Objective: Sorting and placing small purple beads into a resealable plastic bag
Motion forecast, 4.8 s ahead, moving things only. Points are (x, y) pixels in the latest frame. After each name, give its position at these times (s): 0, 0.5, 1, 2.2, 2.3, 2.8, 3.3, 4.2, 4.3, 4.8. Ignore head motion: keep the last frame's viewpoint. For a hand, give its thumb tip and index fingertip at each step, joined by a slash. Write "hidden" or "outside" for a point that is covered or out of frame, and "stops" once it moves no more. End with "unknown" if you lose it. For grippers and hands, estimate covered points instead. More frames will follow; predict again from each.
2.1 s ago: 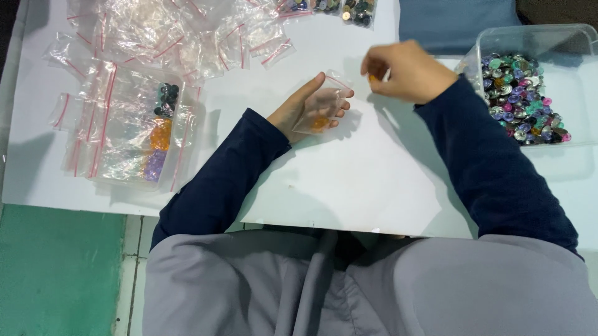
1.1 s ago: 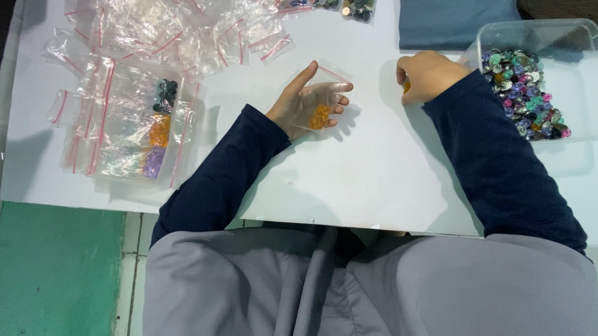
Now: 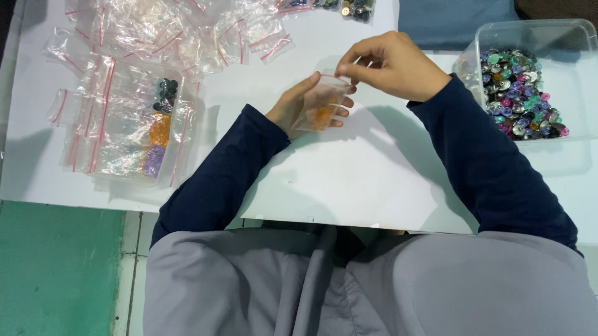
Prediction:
small zip bag of orange beads: (322, 104) (311, 89) (327, 60) (334, 64) (334, 62) (343, 63) (344, 61) (350, 68) stops
left hand: (318, 72)/(355, 93) (286, 65)/(337, 61) (320, 75)/(320, 67) (329, 90)/(325, 89) (331, 90)/(327, 87) (334, 91)/(327, 80) (328, 83)/(328, 81) (333, 93)/(329, 87) (333, 91)/(328, 87) (328, 96)/(329, 80)
right hand: (337, 70)/(338, 77) (320, 113)/(317, 101) (328, 82)/(324, 69) (337, 87)/(336, 71) (338, 86)/(335, 70) (339, 84)/(337, 72) (341, 86)/(340, 71) (334, 87)/(334, 80) stops

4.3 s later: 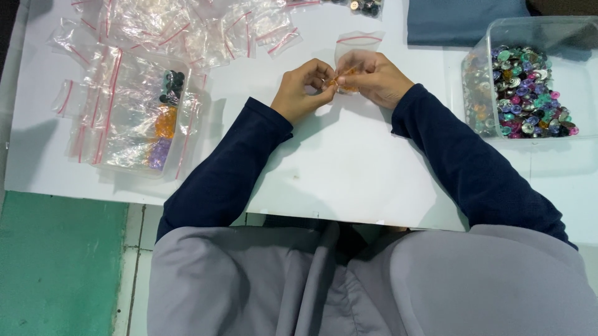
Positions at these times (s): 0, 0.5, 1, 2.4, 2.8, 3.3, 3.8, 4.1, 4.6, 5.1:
small zip bag of orange beads: (354, 63) (353, 61) (354, 64) (342, 52) (333, 59) (332, 65) (331, 66) (334, 63) (332, 61) (342, 60)
left hand: (337, 86)/(332, 82) (332, 91)/(333, 74) (335, 91)/(334, 72) (333, 77)/(330, 80) (334, 70)/(333, 67) (330, 69)/(330, 69) (328, 81)/(327, 80) (343, 92)/(334, 81) (338, 90)/(332, 82) (341, 85)/(338, 77)
right hand: (339, 80)/(339, 75) (338, 80)/(341, 74) (341, 81)/(345, 72) (350, 62)/(343, 56) (344, 73)/(340, 66) (346, 67)/(344, 69) (343, 73)/(338, 72) (345, 71)/(342, 68) (343, 77)/(342, 72) (347, 75)/(345, 74)

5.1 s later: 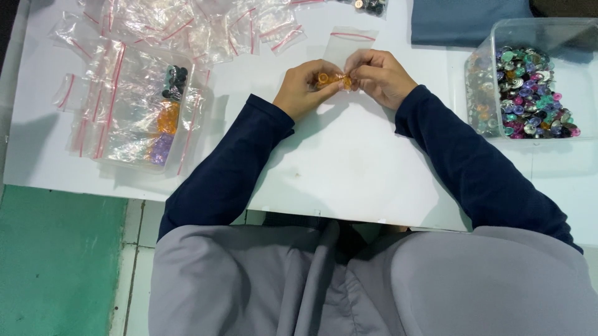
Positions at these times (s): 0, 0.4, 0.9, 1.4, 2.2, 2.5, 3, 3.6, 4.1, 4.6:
small zip bag of orange beads: (345, 59) (344, 54) (350, 54) (345, 57) (346, 63) (346, 62) (334, 81) (333, 92) (308, 108) (163, 142)
left hand: (343, 84)/(340, 76) (344, 84)/(340, 78) (339, 74)/(338, 74) (338, 73)/(331, 77) (334, 70)/(336, 71) (335, 70)/(336, 68) (328, 73)/(328, 75) (320, 65)/(319, 84) (287, 88)/(300, 105) (106, 149)/(150, 137)
right hand: (350, 74)/(348, 74) (345, 71)/(345, 71) (350, 70)/(349, 71) (344, 74)/(345, 73) (340, 77)/(342, 79) (340, 75)/(340, 78) (344, 62)/(336, 78) (344, 58)/(335, 77) (313, 70)/(311, 93) (195, 136)/(195, 133)

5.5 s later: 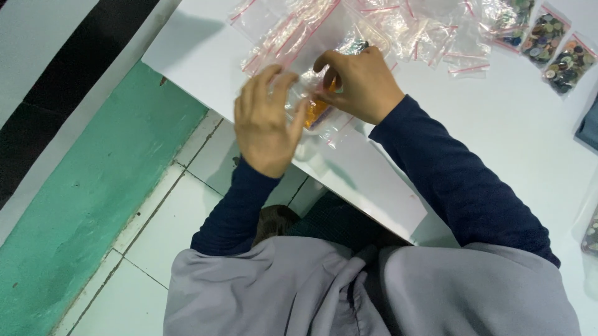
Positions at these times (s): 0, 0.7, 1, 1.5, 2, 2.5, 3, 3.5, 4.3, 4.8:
small zip bag of orange beads: (308, 98) (308, 89) (311, 87) (300, 84) stops
left hand: (306, 98)/(292, 77) (323, 108)/(298, 105) (328, 104)/(295, 104) (387, 125)/(375, 117) (454, 146)/(448, 120) (518, 186)/(530, 166) outside (586, 240)/outside outside outside
right hand: (310, 97)/(318, 73) (334, 91)/(331, 80) (338, 84)/(332, 79) (387, 78)/(385, 64) (465, 141)/(469, 128) (521, 194)/(530, 179) outside outside outside outside

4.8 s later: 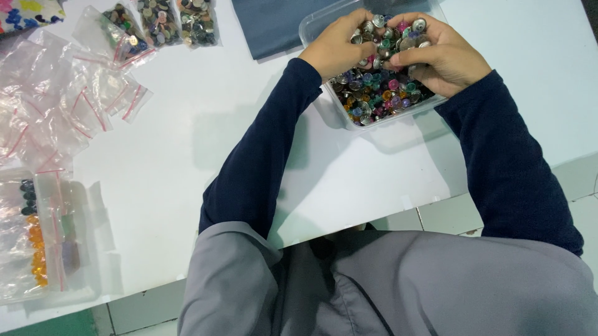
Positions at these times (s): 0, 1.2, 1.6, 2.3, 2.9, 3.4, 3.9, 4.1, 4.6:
small purple bead: hidden hidden hidden hidden (283, 69) (259, 99) stops
left hand: (372, 48)/(379, 34) (377, 77)/(380, 47) (358, 66)/(370, 62) (386, 31)/(379, 46) (283, 76)/(283, 56) (260, 105)/(259, 96) (258, 106)/(257, 97) (258, 104)/(258, 95) (267, 112)/(266, 93)
right hand: (392, 63)/(389, 24) (400, 46)/(393, 6) (404, 25)/(389, 30) (396, 55)/(395, 56) (366, 43)/(354, 44) (274, 96)/(269, 90) (275, 97)/(275, 90) (276, 96)/(276, 88) (283, 120)/(270, 101)

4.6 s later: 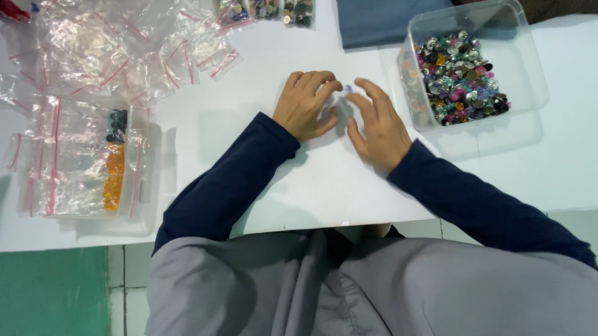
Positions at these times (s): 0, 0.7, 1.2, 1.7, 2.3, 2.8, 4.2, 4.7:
small purple bead: hidden hidden hidden hidden hidden (470, 56) (331, 61) (293, 83)
small purple bead: hidden hidden hidden hidden hidden (474, 77) (435, 48) (379, 67)
handful of mixed colored beads: hidden (455, 62) (451, 67) (469, 61) (469, 67) hidden hidden hidden
left hand: (332, 107)/(340, 88) (429, 84)/(434, 78) (424, 68)/(427, 69) (453, 59)/(465, 42) (456, 61)/(464, 55) (459, 63)/(466, 53) (331, 67)/(333, 53) (294, 85)/(294, 82)
right hand: (352, 115)/(349, 95) (440, 100)/(444, 79) (443, 84)/(439, 73) (485, 66)/(466, 39) (477, 57)/(459, 44) (482, 49)/(457, 43) (429, 55)/(439, 31) (315, 93)/(312, 87)

